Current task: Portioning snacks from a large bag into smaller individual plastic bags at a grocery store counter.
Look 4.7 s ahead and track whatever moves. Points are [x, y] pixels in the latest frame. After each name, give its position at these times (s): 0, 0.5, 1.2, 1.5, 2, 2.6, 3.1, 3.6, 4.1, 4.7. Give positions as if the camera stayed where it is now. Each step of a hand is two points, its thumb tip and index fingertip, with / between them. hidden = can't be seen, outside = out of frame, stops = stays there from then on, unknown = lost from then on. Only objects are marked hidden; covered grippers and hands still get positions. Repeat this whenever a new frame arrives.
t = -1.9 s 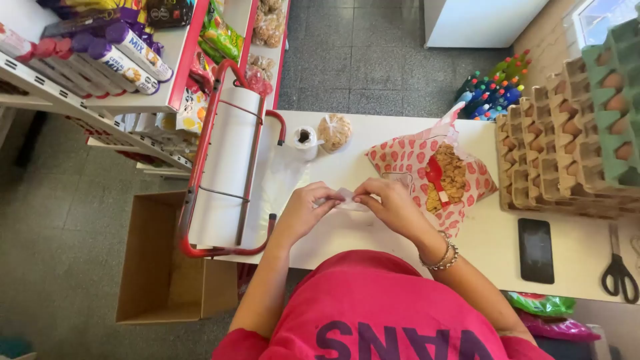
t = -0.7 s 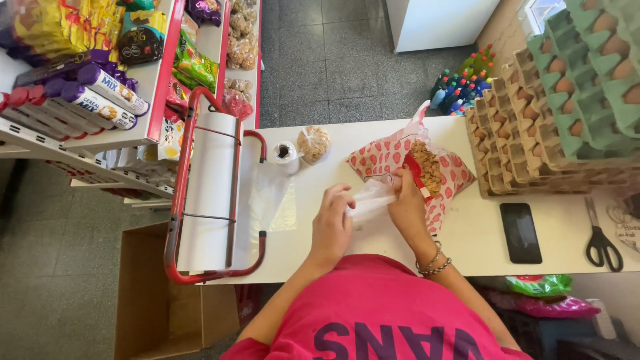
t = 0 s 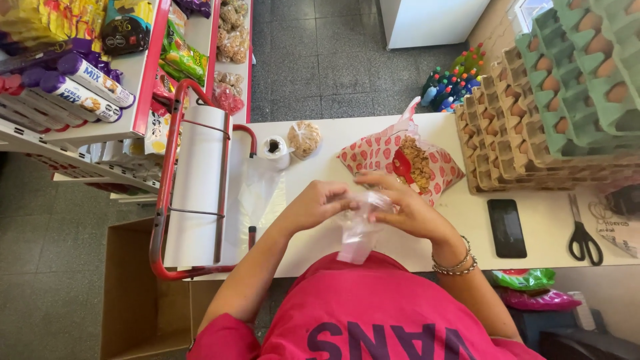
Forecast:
small clear plastic bag: [360, 226] [370, 245] [359, 214] [353, 223] [350, 222] [358, 214] stops
red plastic scoop: [402, 166] [402, 166] [402, 166] [402, 166] [402, 166] [400, 165] [407, 153] [409, 147] [400, 171] [409, 180]
left hand: [354, 206]/[350, 209] [332, 251]/[341, 258] [340, 230]/[339, 228] [332, 234]/[333, 235] [330, 240]/[329, 234] [392, 165]/[384, 143] [369, 154]/[365, 156] [367, 181]/[365, 134] [364, 177]/[370, 142] [362, 174]/[356, 139]
right hand: [368, 218]/[359, 201] [379, 202]/[385, 222] [376, 226]/[375, 226] [371, 231]/[374, 235] [368, 228]/[368, 231] [406, 183]/[407, 181] [418, 184]/[416, 186] [417, 166]/[416, 161] [414, 184]/[413, 190] [388, 182]/[385, 185]

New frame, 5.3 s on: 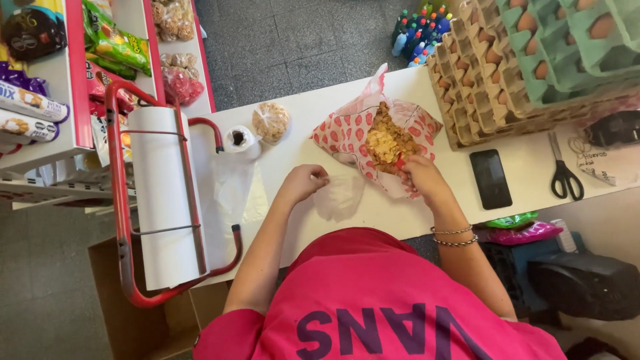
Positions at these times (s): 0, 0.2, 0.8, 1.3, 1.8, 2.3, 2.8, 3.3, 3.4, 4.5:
small clear plastic bag: [338, 196] [337, 191] [339, 210] [338, 198] [338, 190] [340, 193] [336, 183] stops
red plastic scoop: [396, 160] [397, 158] [396, 159] [399, 158] [366, 180] [346, 183] [365, 168] [380, 156] [375, 152] [388, 148]
left hand: [326, 181]/[327, 179] [322, 196]/[324, 188] [325, 215]/[325, 215] [333, 213]/[321, 212] [334, 207]/[332, 202] [337, 213]/[337, 209] [330, 209]/[327, 197] [321, 154]/[328, 111] [330, 153]/[331, 107] [325, 166]/[329, 157]
right hand: [403, 168]/[400, 171] [410, 170]/[405, 173] [410, 173]/[402, 175] [416, 174]/[408, 175] [389, 190]/[383, 195] [358, 188]/[363, 190] [386, 190]/[391, 189] [386, 166]/[390, 177] [381, 160]/[382, 172] [398, 162]/[391, 158]

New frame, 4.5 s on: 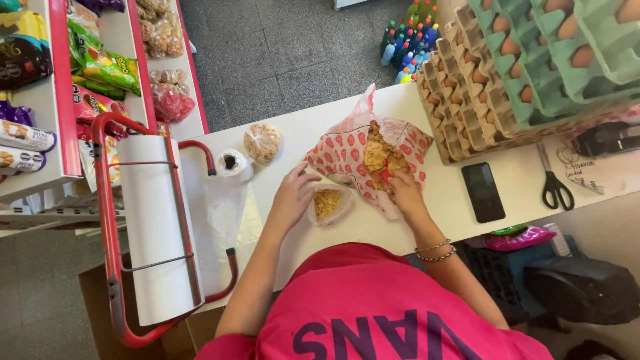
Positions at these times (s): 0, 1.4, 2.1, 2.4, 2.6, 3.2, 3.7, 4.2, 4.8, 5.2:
red plastic scoop: [379, 164] [332, 196] [402, 173] [409, 156] [400, 152] [388, 153] [379, 155] [390, 170] [345, 198] [333, 193]
left hand: [316, 188]/[320, 178] [309, 211]/[310, 196] [304, 184]/[307, 170] [322, 176]/[319, 131] [321, 174]/[321, 132] [325, 174]/[333, 137] [309, 172]/[317, 152] [311, 219]/[315, 202] [315, 215]/[308, 190] [315, 219]/[311, 193]
right hand: [390, 178]/[383, 174] [341, 202]/[350, 207] [403, 200]/[407, 200] [407, 168]/[418, 162] [402, 171]/[409, 161] [366, 161]/[358, 161] [386, 169]/[383, 161] [404, 192]/[397, 183] [368, 213]/[359, 207] [344, 199]/[353, 201]

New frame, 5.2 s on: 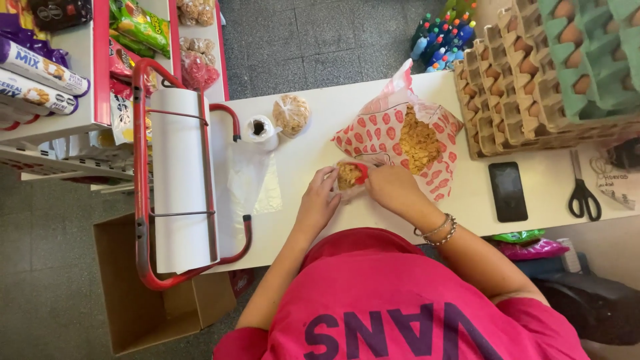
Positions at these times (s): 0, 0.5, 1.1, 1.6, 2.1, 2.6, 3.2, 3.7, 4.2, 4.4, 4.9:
red plastic scoop: [358, 174] [412, 162] [408, 149] [406, 142] [413, 148] [420, 155] [413, 163] [356, 175] [380, 162] [434, 155] [394, 159]
left hand: [339, 196]/[338, 170] [336, 185]/[337, 168] [365, 162]/[371, 115] [380, 125]/[362, 95] [394, 125]/[382, 100] [351, 155]/[353, 136] [336, 181]/[336, 165] [336, 188]/[339, 161] [341, 186]/[339, 159] [334, 164]/[334, 145] [353, 158]/[362, 114]
right hand: [369, 181]/[377, 184] [429, 190]/[434, 189] [423, 143]/[423, 153] [408, 161]/[409, 155] [387, 145]/[380, 143] [428, 170]/[421, 162] [428, 188]/[420, 176] [370, 184]/[366, 185] [405, 183]/[400, 161] [444, 182]/[449, 172] [395, 159]/[389, 152]

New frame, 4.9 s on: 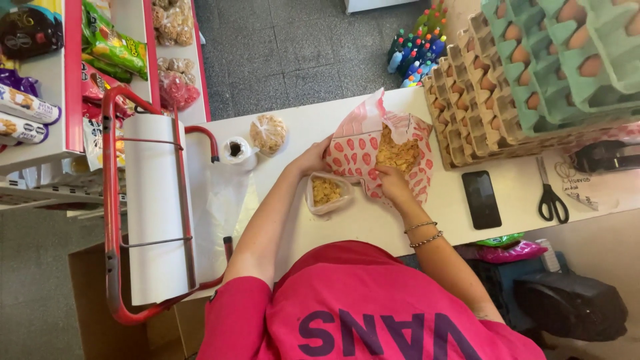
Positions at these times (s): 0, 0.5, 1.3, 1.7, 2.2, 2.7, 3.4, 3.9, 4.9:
red plastic scoop: [374, 174] [382, 172] [398, 169] [368, 185] [337, 190] [407, 175] [385, 160] [385, 160] [388, 154]
left hand: [333, 176]/[339, 133] [336, 177]/[337, 135] [302, 201]/[307, 189] [314, 203]/[316, 189] [315, 203]/[313, 186] [306, 203]/[310, 186] [297, 193]/[298, 198] [302, 210]/[301, 209] [351, 180]/[341, 131]
right hand: [373, 175]/[368, 168] [379, 169]/[376, 159] [415, 193]/[409, 182] [389, 206]/[380, 196] [346, 197]/[353, 200] [419, 202]/[418, 186] [351, 189]/[343, 184] [350, 206]/[340, 201] [404, 143]/[401, 145]

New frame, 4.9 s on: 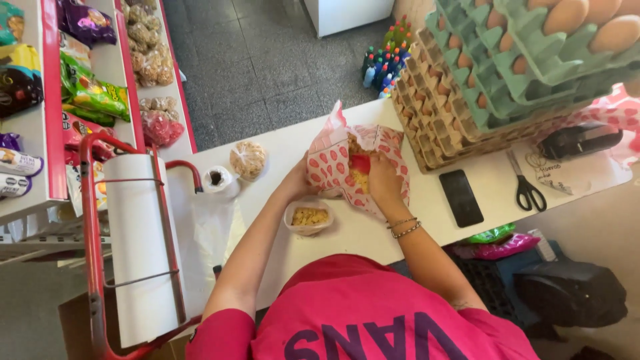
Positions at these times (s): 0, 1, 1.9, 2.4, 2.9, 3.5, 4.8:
red plastic scoop: [361, 163] [361, 176] [329, 213] [304, 208] [363, 173] [352, 180] [304, 212]
left hand: [327, 192]/[312, 146] [305, 187]/[299, 169] [286, 217]/[295, 201] [287, 219]/[295, 197] [292, 193]/[297, 184] [319, 187]/[311, 158] [293, 229]/[290, 205]
right hand: [374, 151]/[373, 153] [374, 184]/[369, 176] [352, 217]/[346, 212] [316, 220]/[314, 216] [381, 186]/[378, 178] [348, 182]/[345, 178] [321, 221]/[311, 213]

